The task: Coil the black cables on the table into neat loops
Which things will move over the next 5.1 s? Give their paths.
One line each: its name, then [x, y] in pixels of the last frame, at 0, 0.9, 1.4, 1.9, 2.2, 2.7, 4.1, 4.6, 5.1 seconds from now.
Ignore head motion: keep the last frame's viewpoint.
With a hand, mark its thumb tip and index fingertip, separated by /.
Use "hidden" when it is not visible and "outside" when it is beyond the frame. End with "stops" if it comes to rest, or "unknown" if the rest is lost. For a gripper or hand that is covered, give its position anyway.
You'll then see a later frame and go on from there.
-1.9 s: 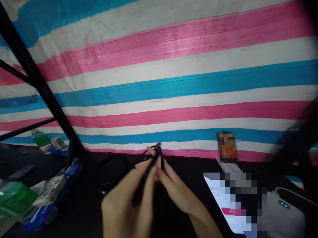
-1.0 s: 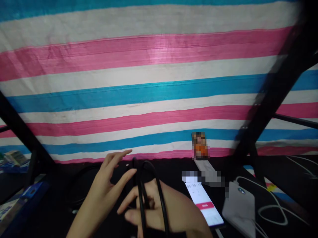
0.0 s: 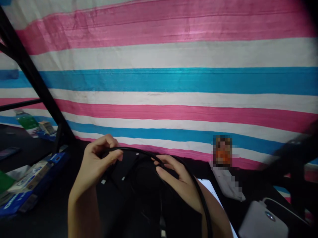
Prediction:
black cable: [157, 178] [158, 177] [151, 159] [153, 166] [151, 169] [145, 152] [143, 149] [141, 146] [137, 150]
left hand: [120, 148]/[110, 154] [131, 148]/[131, 159] [133, 152]/[131, 163] [155, 162]/[149, 163] [145, 193]/[141, 175] [115, 133]/[122, 138] [59, 129]/[70, 135] [34, 133]/[50, 137] [62, 136]/[77, 142]
right hand: [158, 168]/[154, 159] [161, 172]/[150, 155] [163, 155]/[155, 146] [166, 161]/[159, 153] [162, 160]/[160, 157] [181, 143]/[175, 147] [190, 144]/[187, 142] [192, 140]/[186, 142] [171, 148]/[164, 157]

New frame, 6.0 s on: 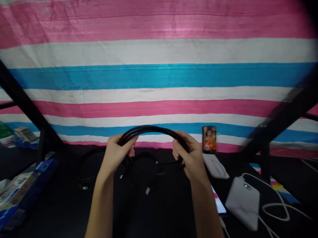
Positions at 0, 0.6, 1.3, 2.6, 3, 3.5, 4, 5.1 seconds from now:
black cable: [152, 147] [154, 155] [152, 154] [169, 135] [146, 136] [144, 167] [144, 170] [144, 170]
black cable: [92, 165] [92, 165] [92, 165] [92, 165] [92, 165] [92, 165] [92, 165] [91, 140]
left hand: [138, 137]/[135, 147] [154, 152]/[146, 156] [141, 135]/[128, 148] [145, 130]/[141, 129] [134, 132]/[131, 138] [131, 167]/[129, 165] [127, 156]/[120, 148] [82, 135]/[82, 133]
right hand: [172, 140]/[170, 130] [166, 140]/[165, 141] [174, 136]/[178, 155] [214, 138]/[201, 157] [168, 135]/[169, 125] [158, 165]/[154, 155] unknown

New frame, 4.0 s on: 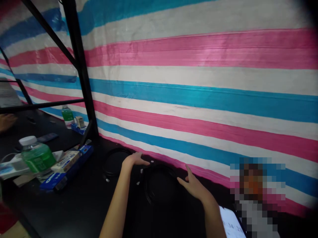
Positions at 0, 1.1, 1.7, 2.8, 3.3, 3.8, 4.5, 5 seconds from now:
black cable: [117, 163] [129, 140] [169, 167] [194, 182] [189, 173] [178, 167] [184, 183] [189, 179]
left hand: [147, 164]/[142, 154] [125, 134]/[124, 132] [149, 137]/[149, 136] [171, 146]/[167, 143] [162, 151]/[159, 151] unknown

